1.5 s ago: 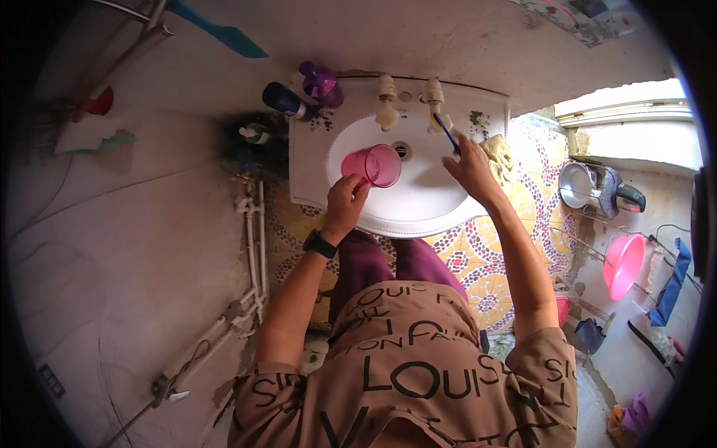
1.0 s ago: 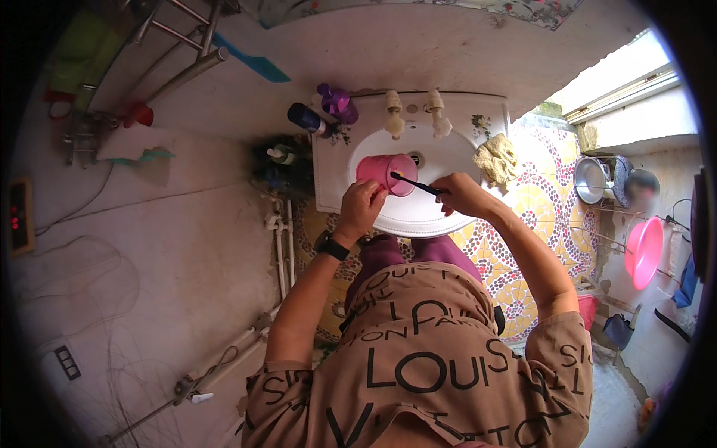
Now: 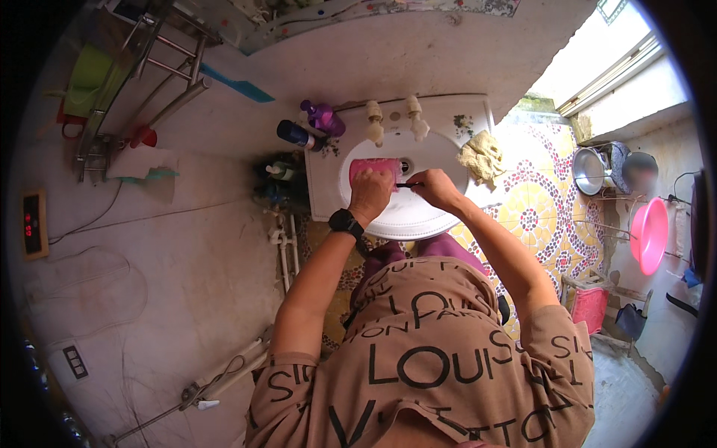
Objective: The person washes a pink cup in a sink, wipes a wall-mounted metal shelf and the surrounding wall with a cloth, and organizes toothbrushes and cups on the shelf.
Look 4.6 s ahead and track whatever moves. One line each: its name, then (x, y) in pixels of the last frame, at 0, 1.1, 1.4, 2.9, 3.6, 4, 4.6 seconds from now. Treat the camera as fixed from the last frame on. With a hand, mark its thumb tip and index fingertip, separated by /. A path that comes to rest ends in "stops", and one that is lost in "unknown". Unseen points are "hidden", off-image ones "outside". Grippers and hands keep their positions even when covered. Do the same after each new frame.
translucent pink cup: (375, 171) (393, 174) (385, 178) (342, 192) (302, 179) (286, 185) (296, 176)
dark blue toothbrush: (406, 185) (374, 192) (354, 200) (330, 236) (283, 226) (294, 231) (296, 228)
yellow cloth: (481, 158) (481, 158) (474, 150) (343, 146) (337, 199) (297, 178) (326, 208)
left hand: (390, 181)/(386, 183) (371, 165)/(380, 179) (350, 175)/(355, 188) (312, 190)/(317, 207) (272, 200)/(273, 216) (289, 207)/(287, 222) (268, 202)/(284, 217)
right hand: (417, 187)/(413, 182) (393, 207)/(389, 196) (465, 166)/(476, 141) (345, 164)/(343, 151) (337, 170)/(314, 172) (305, 189)/(306, 156) (339, 165)/(309, 168)

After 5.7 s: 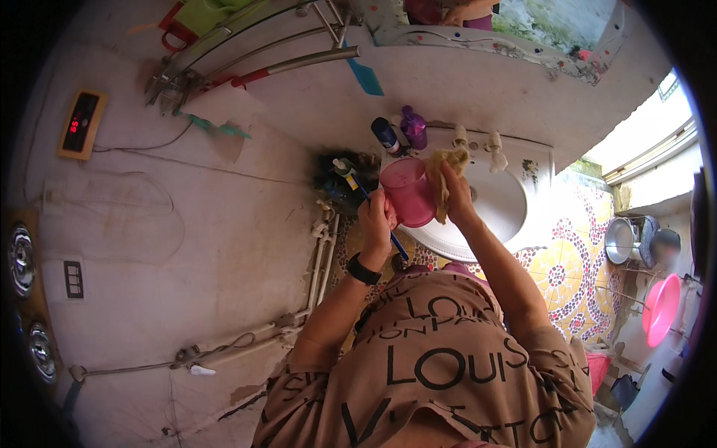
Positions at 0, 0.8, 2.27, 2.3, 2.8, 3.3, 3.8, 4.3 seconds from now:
translucent pink cup: (409, 192) (385, 200) (393, 166) stops
dark blue toothbrush: (378, 215) (401, 210) (378, 171) stops
yellow cloth: (447, 172) (428, 233) (459, 213) (463, 214) (456, 218) (460, 229) (465, 228) (412, 236)
translucent red cup: (179, 27) (179, 27) (179, 27) (179, 27) (179, 27) (186, 20) (138, 61) (399, 181)
cream-orange toothbrush: (146, 28) (146, 28) (146, 28) (146, 28) (146, 28) (159, 19) (105, 75) (393, 179)
left hand: (384, 190)/(384, 211) (382, 207)/(388, 221) (342, 165)/(343, 168) (327, 161)/(328, 162) (174, 28)/(172, 34) (176, 20)/(186, 24) (121, 84)/(131, 86) (380, 203)/(380, 209)
right hand: (444, 165)/(430, 173) (422, 238)/(424, 239) (471, 187)/(452, 196) (474, 189)/(455, 198) (473, 198)/(455, 198) (478, 210)/(459, 210) (486, 221)/(484, 196) (402, 229)/(416, 168)

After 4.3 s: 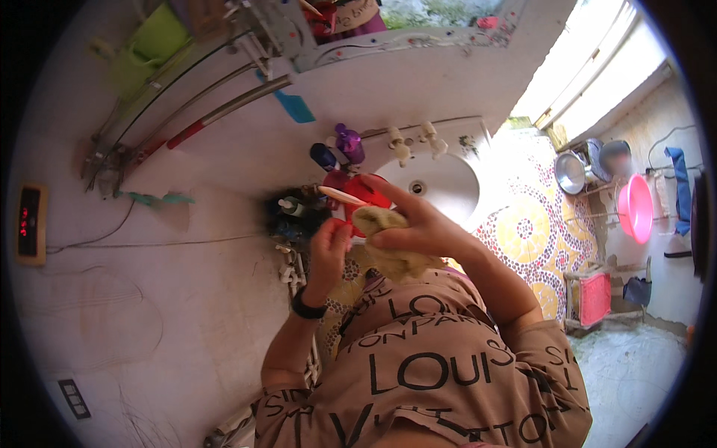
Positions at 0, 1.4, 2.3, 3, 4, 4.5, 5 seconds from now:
yellow cloth: (392, 243) (486, 199) (486, 249) (489, 256) (525, 173) (522, 173) (517, 182)
translucent red cup: (356, 199) (442, 195) (480, 246) (462, 240) (483, 214) (468, 200) (456, 200)
cream-orange toothbrush: (350, 199) (489, 176) stops
left hand: (346, 226)/(347, 231) (430, 213)/(426, 212) (461, 236)/(454, 239) (454, 227)/(449, 232) (492, 212)/(501, 215) (486, 199)/(494, 202) (471, 207)/(477, 209)
right hand: (381, 240)/(371, 180) (495, 193)/(483, 188) (490, 232)/(481, 234) (481, 243)/(471, 245) (521, 180)/(513, 168) (518, 177)/(507, 161) (516, 181)/(507, 166)

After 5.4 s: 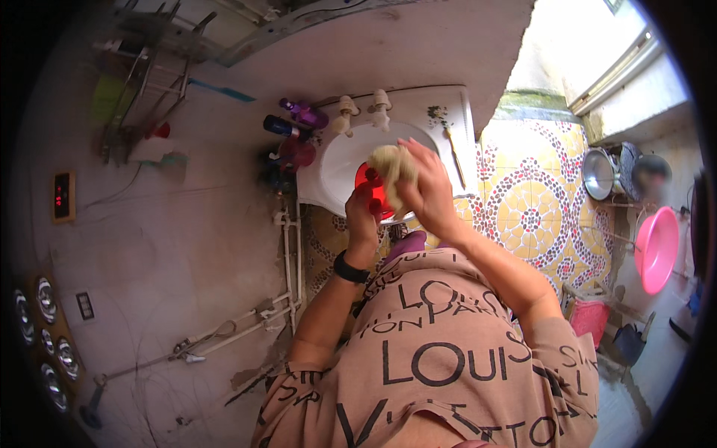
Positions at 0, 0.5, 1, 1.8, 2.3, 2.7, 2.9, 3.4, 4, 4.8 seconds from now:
yellow cloth: (393, 171) (402, 190) (411, 181) (450, 131) (435, 107) stops
translucent red cup: (374, 190) (422, 227) (405, 210) (358, 194) (334, 224) (328, 219) (338, 218) (351, 194) (392, 178) (403, 153)
left hand: (368, 191)/(378, 184) (406, 215)/(405, 204) (386, 199)/(384, 188) (346, 185)/(339, 195) (319, 212)/(316, 225) (313, 206)/(309, 220) (319, 204)/(313, 217) (341, 205)/(327, 180) (366, 171)/(380, 170) (380, 146)/(388, 146)
right hand: (402, 181)/(396, 162) (395, 194)/(391, 199) (409, 175)/(391, 181) (458, 118)/(450, 121) (442, 109)/(445, 89) (378, 180)/(374, 177) (346, 210)/(347, 220) (377, 187)/(373, 191) (392, 133)/(394, 115) (395, 126)/(381, 121)

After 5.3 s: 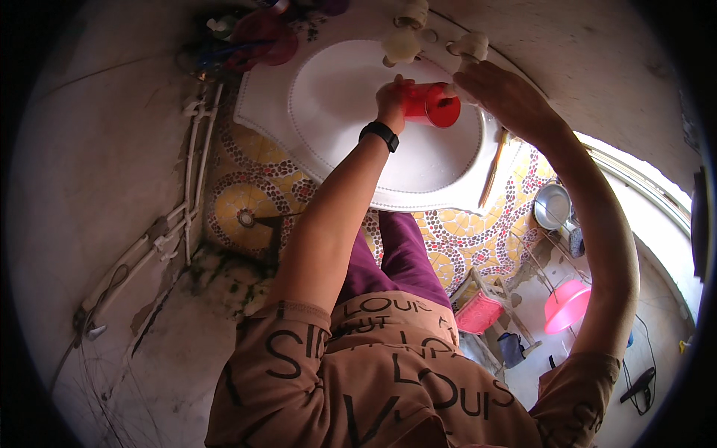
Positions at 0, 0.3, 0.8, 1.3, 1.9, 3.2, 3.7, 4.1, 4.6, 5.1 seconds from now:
translucent red cup: (431, 104) (430, 105) (422, 111) (417, 163) (436, 195) (437, 215) (428, 231) (437, 224) (446, 211) (441, 189)
left hand: (400, 76)/(409, 82) (398, 77)/(408, 82) (396, 90)/(403, 91) (375, 115)/(401, 124) (415, 166)/(444, 168) (404, 170)/(441, 178) (398, 169)/(442, 185) (432, 174)/(464, 193) (430, 167)/(449, 175) (417, 146)/(446, 159)
right hand: (476, 99)/(463, 83) (473, 97)/(461, 80) (462, 102)/(469, 80) (478, 198)/(470, 184) (434, 211)/(422, 197) (430, 233)/(410, 226) (535, 271)/(505, 272) (449, 246)/(438, 234) (428, 233)/(412, 214) (442, 200)/(423, 177)

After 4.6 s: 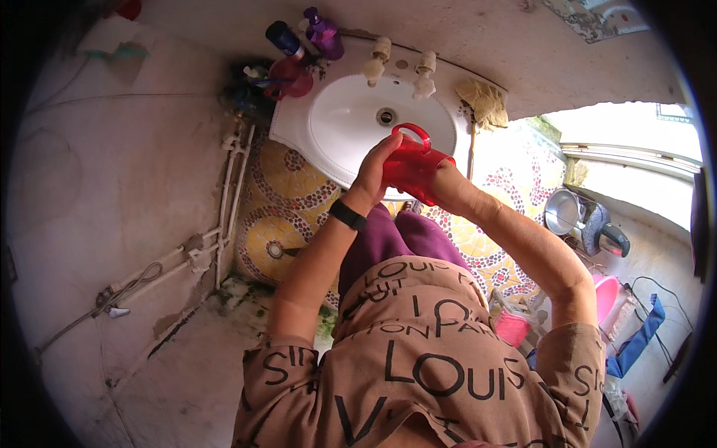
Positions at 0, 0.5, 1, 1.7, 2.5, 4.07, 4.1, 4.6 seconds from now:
translucent red cup: (417, 168) (411, 154) (410, 160) (412, 138) (394, 144) (377, 126) (373, 127) (369, 115)
left hand: (396, 134)/(415, 143) (386, 123)/(412, 134) (384, 127)/(412, 138) (381, 109)/(403, 113) (369, 123)/(388, 124) (351, 116)/(363, 111) (351, 115)/(358, 110) (381, 128)/(364, 94)
right hand: (405, 182)/(391, 170) (411, 157)/(395, 145) (407, 173)/(391, 168) (390, 149)/(379, 138) (388, 156)/(371, 144) (402, 142)/(400, 137) (407, 147)/(404, 140) (446, 187)/(441, 177)

